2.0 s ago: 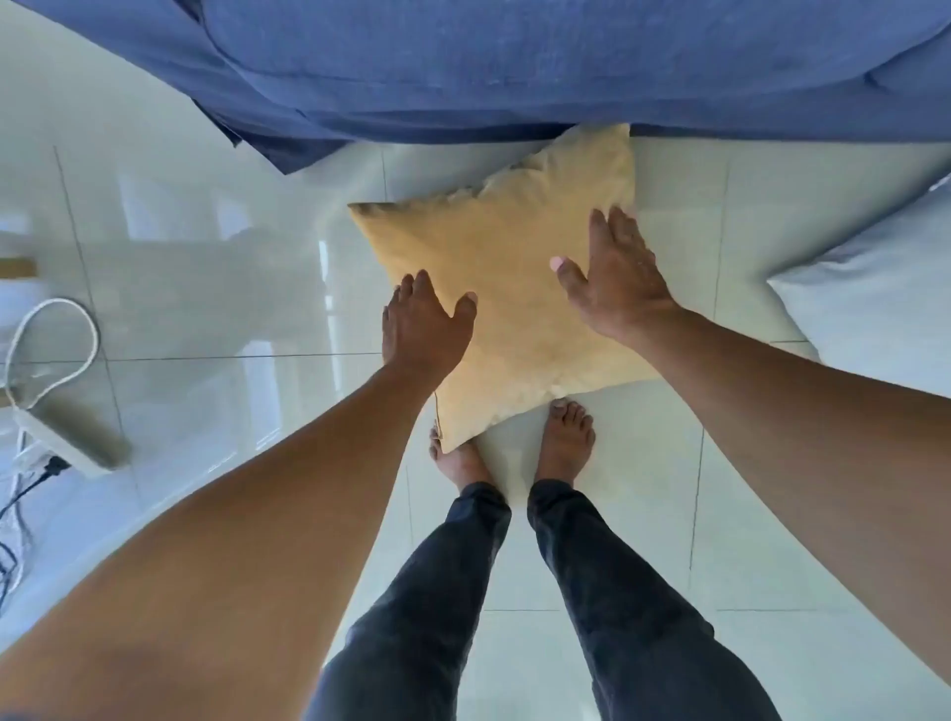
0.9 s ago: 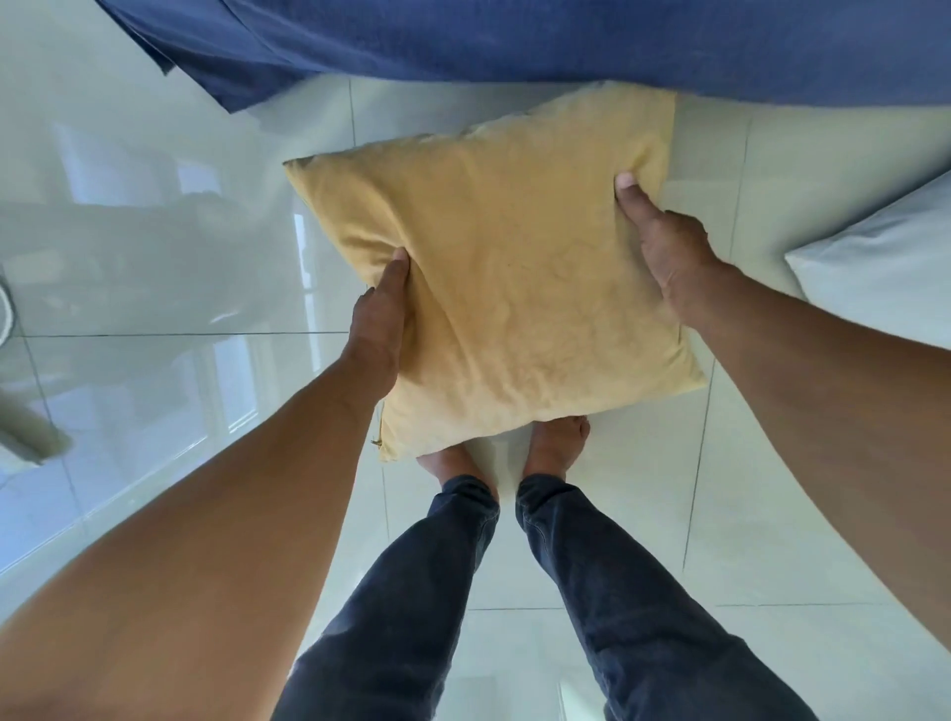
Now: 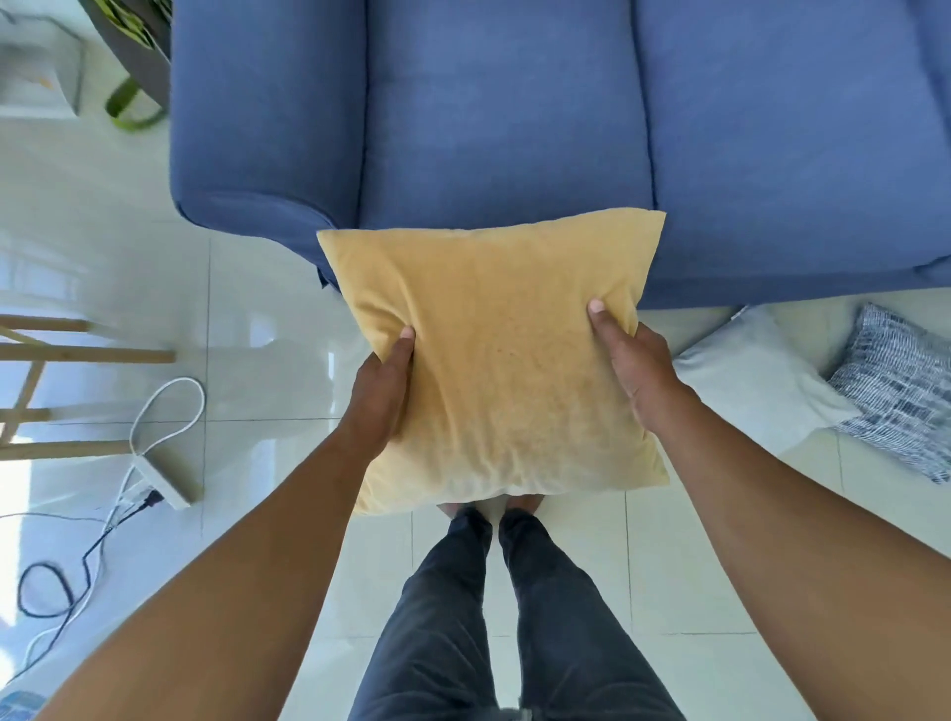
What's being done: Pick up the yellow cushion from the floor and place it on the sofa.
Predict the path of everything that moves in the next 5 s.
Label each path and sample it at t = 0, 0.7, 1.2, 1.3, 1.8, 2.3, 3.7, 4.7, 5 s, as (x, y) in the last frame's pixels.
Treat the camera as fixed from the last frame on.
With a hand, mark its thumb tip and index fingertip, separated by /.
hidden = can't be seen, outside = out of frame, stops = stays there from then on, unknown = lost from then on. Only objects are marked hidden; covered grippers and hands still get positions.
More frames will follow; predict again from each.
yellow cushion: (502, 360) (577, 236) outside outside outside outside outside outside outside
left hand: (406, 323)/(406, 341) (394, 124)/(374, 172) outside outside outside outside outside outside outside
right hand: (594, 295)/(591, 320) (782, 84)/(733, 130) outside outside outside outside outside outside outside

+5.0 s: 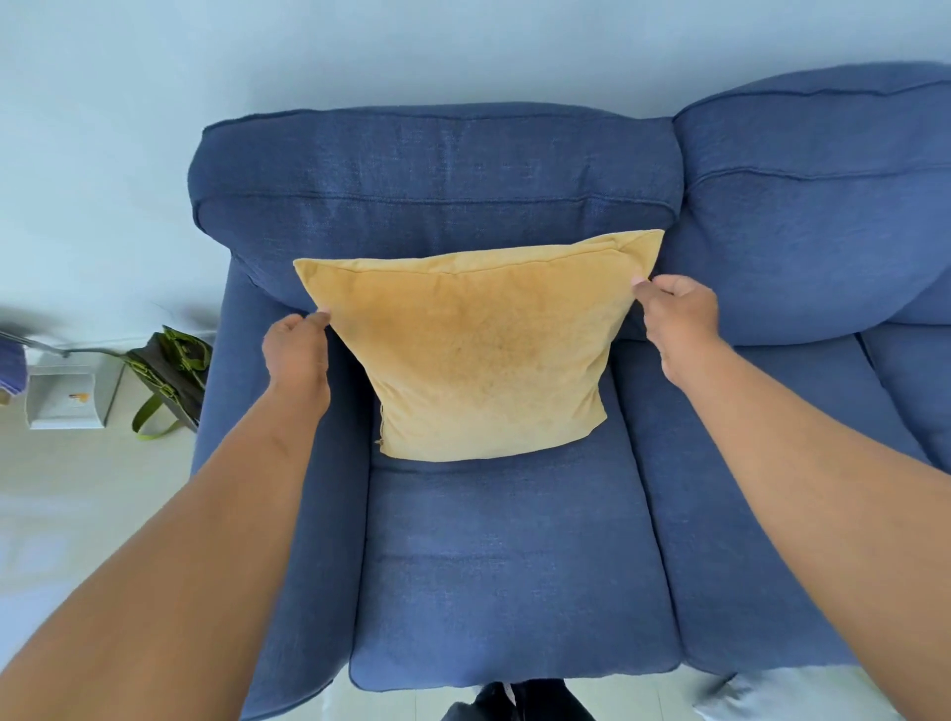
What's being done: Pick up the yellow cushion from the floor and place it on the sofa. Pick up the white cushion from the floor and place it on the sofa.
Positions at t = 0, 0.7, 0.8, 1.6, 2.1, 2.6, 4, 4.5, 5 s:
yellow cushion: (484, 351) (452, 341) stops
white cushion: (795, 697) (795, 697) (795, 697) (795, 697) (795, 697) (795, 697) outside outside outside
left hand: (329, 312)/(313, 325) (709, 502)/(679, 451) (808, 575)/(773, 506) outside outside outside outside outside outside
right hand: (635, 274)/(641, 282) (826, 580)/(882, 554) (912, 662)/outside outside outside outside outside outside outside

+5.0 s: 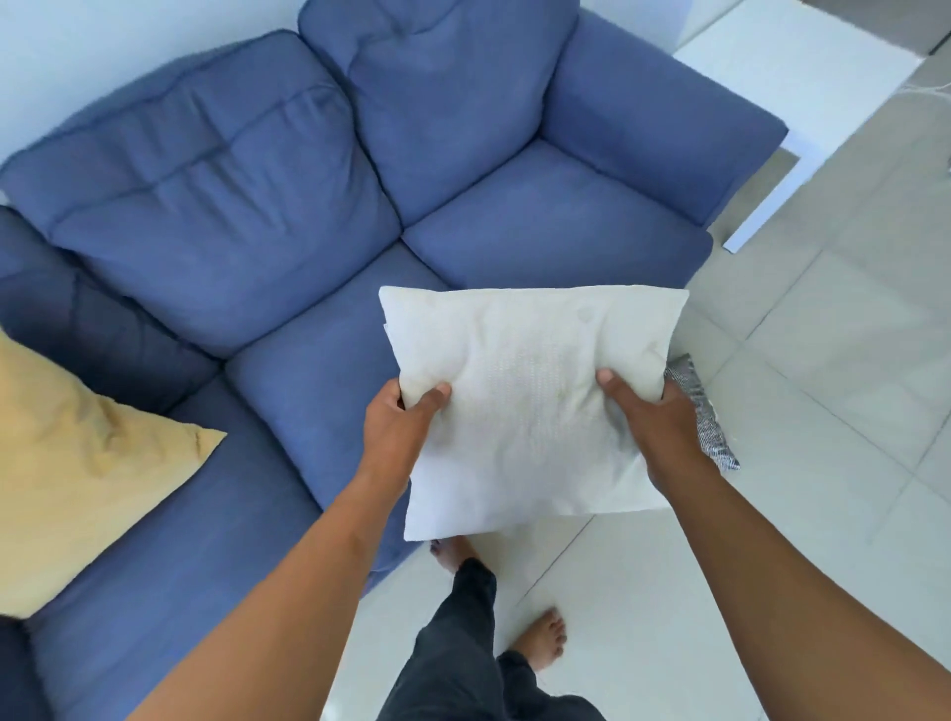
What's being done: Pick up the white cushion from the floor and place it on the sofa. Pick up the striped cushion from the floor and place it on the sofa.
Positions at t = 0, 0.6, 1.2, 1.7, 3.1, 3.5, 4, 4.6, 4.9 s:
white cushion: (532, 404) (389, 314) (327, 280) (319, 283) (290, 301) stops
left hand: (443, 385)/(433, 385) (270, 306)/(263, 314) (232, 280)/(213, 285) (244, 294)/(228, 296) (288, 263)/(270, 266) (461, 228)/(434, 217) (690, 269)/(665, 239) (793, 323)/(764, 299) (736, 344)/(713, 328)
right hand: (600, 371)/(620, 368) (409, 247)/(432, 246) (333, 214)/(351, 203) (334, 232)/(344, 215) (386, 185)/(399, 180) (528, 226)/(557, 201) (763, 300)/(803, 287) (846, 358)/(871, 358) (779, 375)/(793, 388)

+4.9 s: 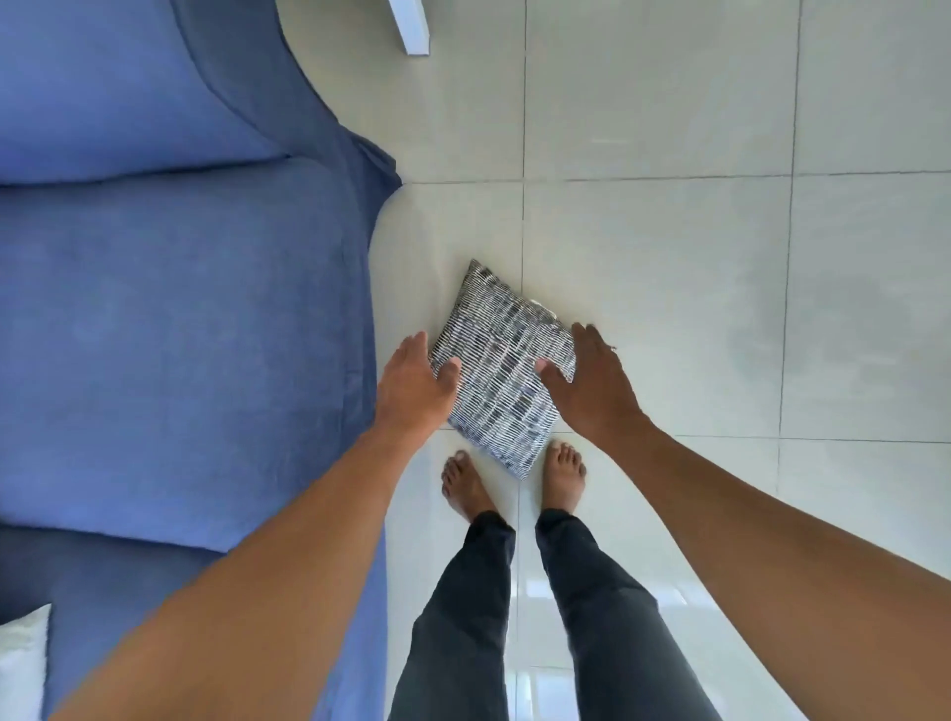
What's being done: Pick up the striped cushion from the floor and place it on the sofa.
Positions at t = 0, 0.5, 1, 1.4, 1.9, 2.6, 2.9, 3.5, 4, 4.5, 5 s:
black and white striped cushion: (502, 367) (504, 357) (508, 365) (508, 359) (479, 338) (297, 336) (163, 352) outside outside outside outside
left hand: (454, 356)/(420, 334) (465, 341)/(449, 334) (471, 359)/(462, 360) (462, 363)/(461, 355) (384, 377)/(379, 357) outside outside outside outside outside outside
right hand: (536, 359)/(574, 330) (523, 367)/(563, 358) (529, 342)/(563, 341) (532, 334)/(545, 341) (510, 291)/(537, 290) (98, 202)/(265, 172) outside outside outside outside outside

